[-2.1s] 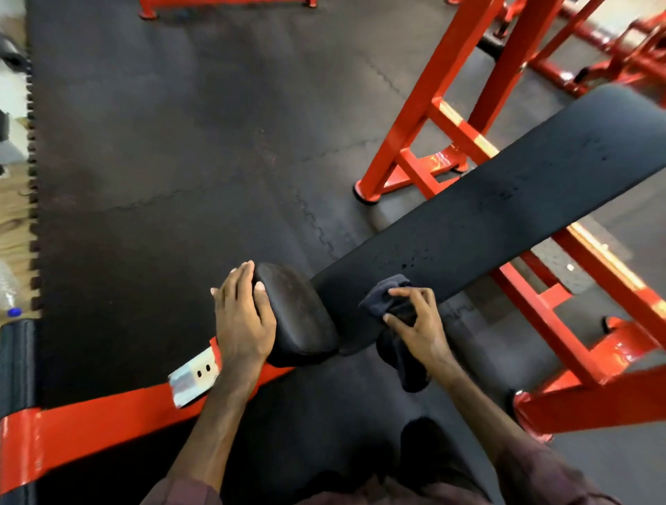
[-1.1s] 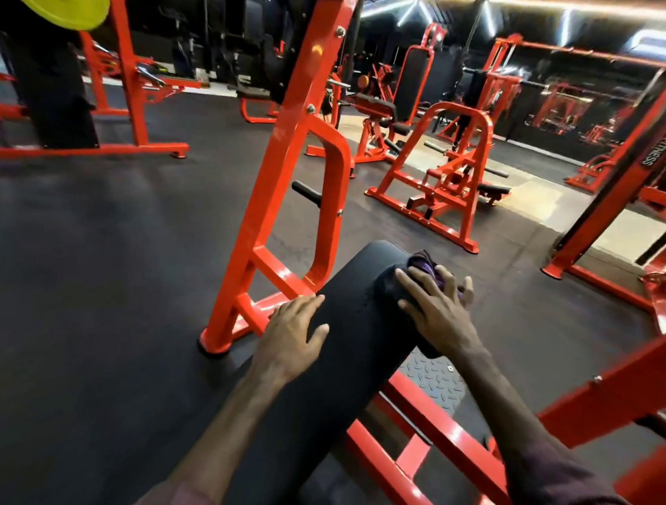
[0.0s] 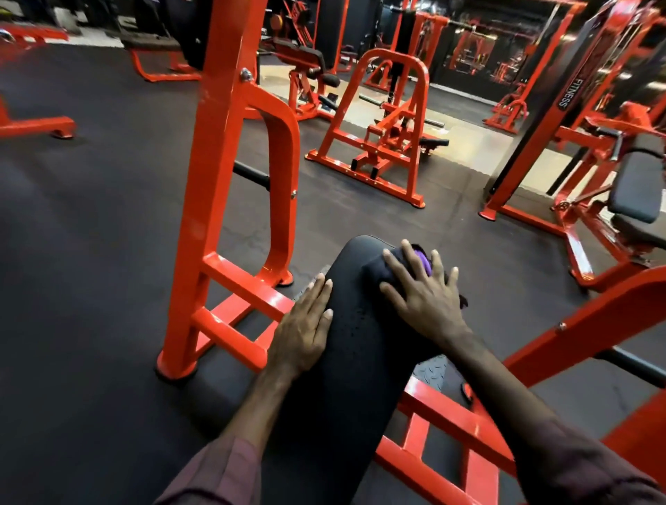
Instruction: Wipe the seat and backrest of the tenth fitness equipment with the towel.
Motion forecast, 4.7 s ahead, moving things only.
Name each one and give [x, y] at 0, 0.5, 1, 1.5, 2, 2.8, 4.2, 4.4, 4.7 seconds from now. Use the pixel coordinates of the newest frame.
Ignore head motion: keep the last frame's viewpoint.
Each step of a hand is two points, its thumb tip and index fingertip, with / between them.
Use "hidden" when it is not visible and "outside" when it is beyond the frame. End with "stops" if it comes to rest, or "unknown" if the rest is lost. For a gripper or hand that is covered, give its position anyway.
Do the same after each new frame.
dark grey and purple towel: [412, 283] [399, 264] [392, 265] [402, 287] [387, 298] [393, 334] [364, 356] [357, 382] [332, 363]
left hand: [326, 310]/[326, 280] [327, 311]/[327, 281] [328, 312]/[325, 281] [315, 329]/[310, 300] [304, 346]/[297, 318] [290, 368]/[280, 340] [270, 403]/[256, 373] [265, 412]/[251, 383] [260, 420]/[246, 390]
right hand: [386, 285]/[393, 252] [359, 259]/[362, 231] [348, 260]/[348, 235] [361, 299]/[354, 270] [344, 316]/[332, 290] [361, 348]/[350, 318] [317, 355]/[313, 322] [321, 401]/[304, 369] [289, 378]/[281, 347]

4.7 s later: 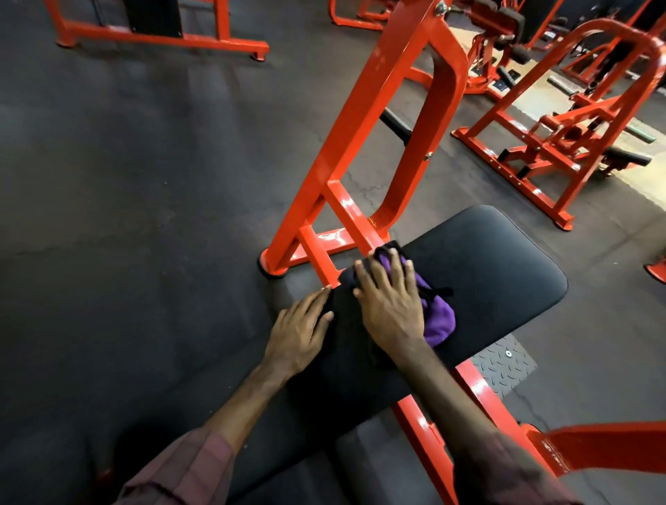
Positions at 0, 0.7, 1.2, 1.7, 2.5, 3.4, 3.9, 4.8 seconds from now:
dark grey and purple towel: [406, 302] [402, 306] [416, 320] [379, 324] [362, 323] [356, 352] [339, 359] [319, 380]
left hand: [328, 313]/[326, 288] [320, 318]/[318, 291] [318, 319]/[318, 290] [293, 332]/[292, 305] [276, 343]/[273, 317] [257, 353]/[256, 328] [241, 361]/[240, 337] [214, 379]/[211, 353]
right hand: [364, 294]/[367, 268] [366, 291]/[370, 264] [371, 305]/[377, 277] [337, 323]/[337, 292] [327, 313]/[330, 287] [318, 345]/[315, 314] [305, 355]/[301, 321] [284, 374]/[276, 343]

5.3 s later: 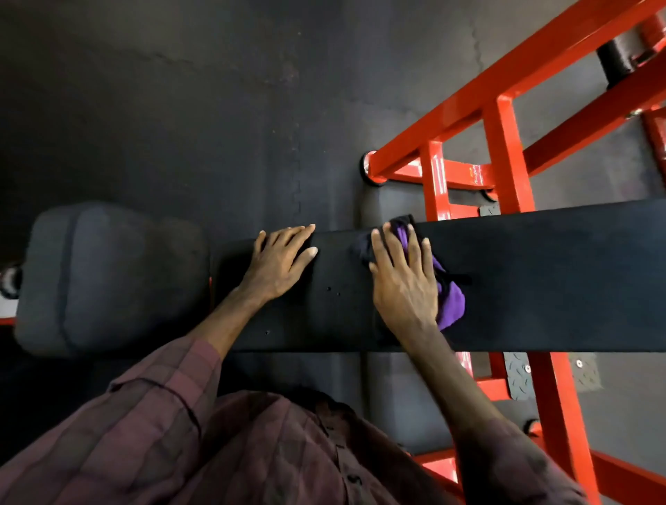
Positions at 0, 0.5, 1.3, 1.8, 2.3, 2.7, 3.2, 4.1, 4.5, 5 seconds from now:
dark grey and purple towel: [414, 279] [388, 277] [365, 306] [329, 309] [340, 298] [331, 270] [325, 279] [318, 308] [302, 294] [270, 257]
left hand: [311, 248]/[309, 226] [296, 248]/[291, 229] [268, 287]/[256, 260] [250, 321]/[234, 294] [254, 339]/[230, 313] [258, 343]/[229, 314] [255, 347]/[224, 319] [261, 366]/[212, 340] [258, 369]/[212, 339] [263, 365]/[213, 339]
right hand: [381, 260]/[387, 228] [347, 269]/[350, 238] [322, 307]/[312, 278] [292, 324]/[271, 301] [310, 318]/[289, 302] [305, 288]/[284, 271] [297, 295]/[274, 280] [282, 325]/[258, 313] [263, 304]/[239, 290] [229, 274]/[210, 253]

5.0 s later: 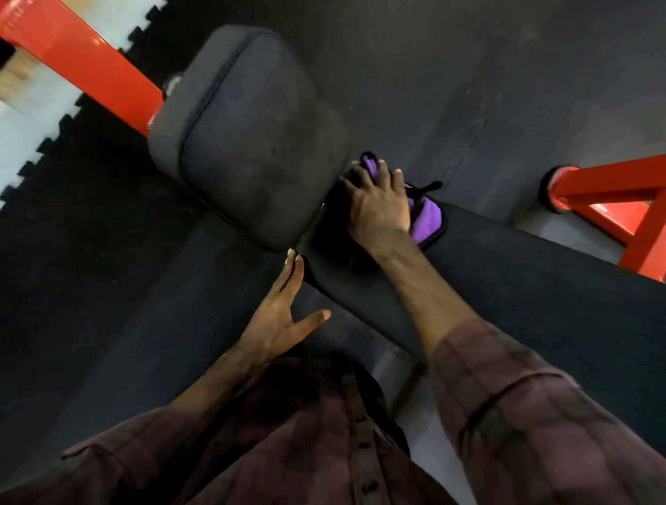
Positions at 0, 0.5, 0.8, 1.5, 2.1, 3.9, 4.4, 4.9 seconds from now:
dark grey and purple towel: [398, 210] [353, 258] [382, 314] [357, 310] [393, 351] hidden hidden [552, 467]
left hand: [326, 313]/[297, 257] [300, 317]/[298, 282] [287, 299]/[294, 274] [287, 276]/[306, 249] [304, 298]/[322, 272] unknown
right hand: [348, 203]/[342, 173] [301, 269]/[292, 247] [340, 323]/[329, 296] [325, 310]/[318, 282] [354, 340]/[342, 312] unknown

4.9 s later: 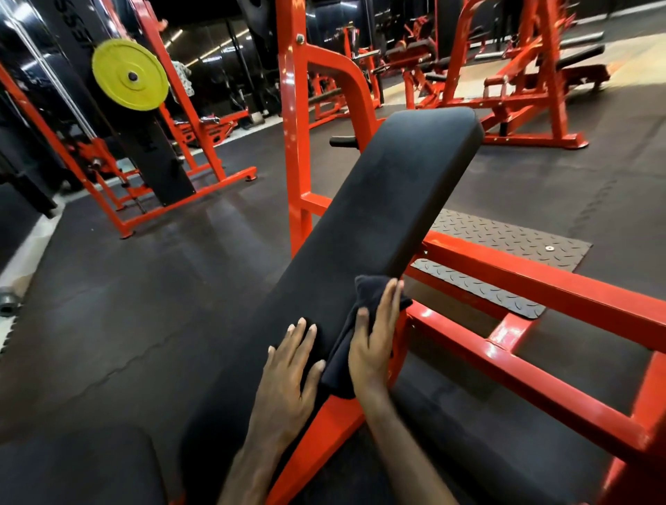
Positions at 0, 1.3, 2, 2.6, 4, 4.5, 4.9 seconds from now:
dark grey and purple towel: [361, 325] [406, 256] [417, 227] [454, 157] [438, 122] [417, 118] [404, 128]
left hand: [318, 360]/[312, 325] [356, 276]/[353, 243] [379, 228]/[382, 193] [388, 203]/[387, 174] [384, 175]/[376, 153] [380, 175]/[371, 154] [359, 188]/[346, 176]
right hand: [366, 309]/[396, 285] [410, 236]/[435, 214] [427, 198]/[455, 182] [458, 137]/[487, 125] [409, 102]/[424, 112] [381, 104]/[386, 113] [361, 126]/[376, 129]

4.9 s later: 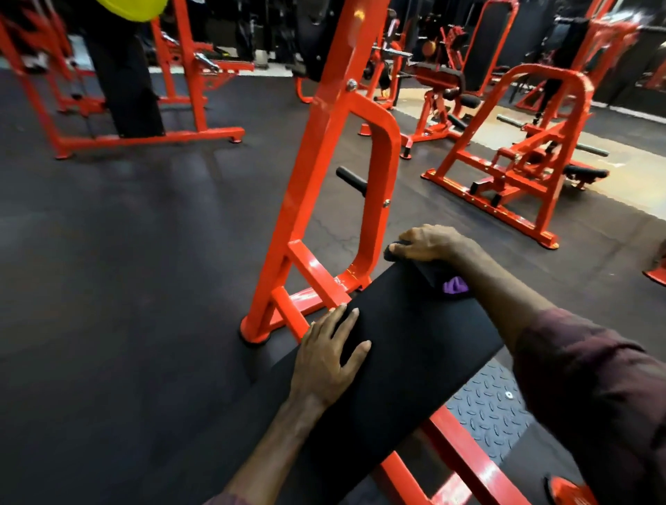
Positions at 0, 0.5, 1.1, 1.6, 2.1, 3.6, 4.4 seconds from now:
dark grey and purple towel: [432, 271] [413, 272] [375, 308] [336, 347] [279, 395] [167, 478] outside
left hand: [365, 340]/[354, 309] [315, 362]/[304, 335] [272, 400]/[263, 369] [229, 438]/[220, 405] [197, 482]/[184, 447] outside outside
right hand: [388, 248]/[400, 247] [344, 289]/[359, 281] [306, 320]/[324, 309] [271, 355]/[292, 346] [204, 415]/[228, 399] outside/[109, 493] outside

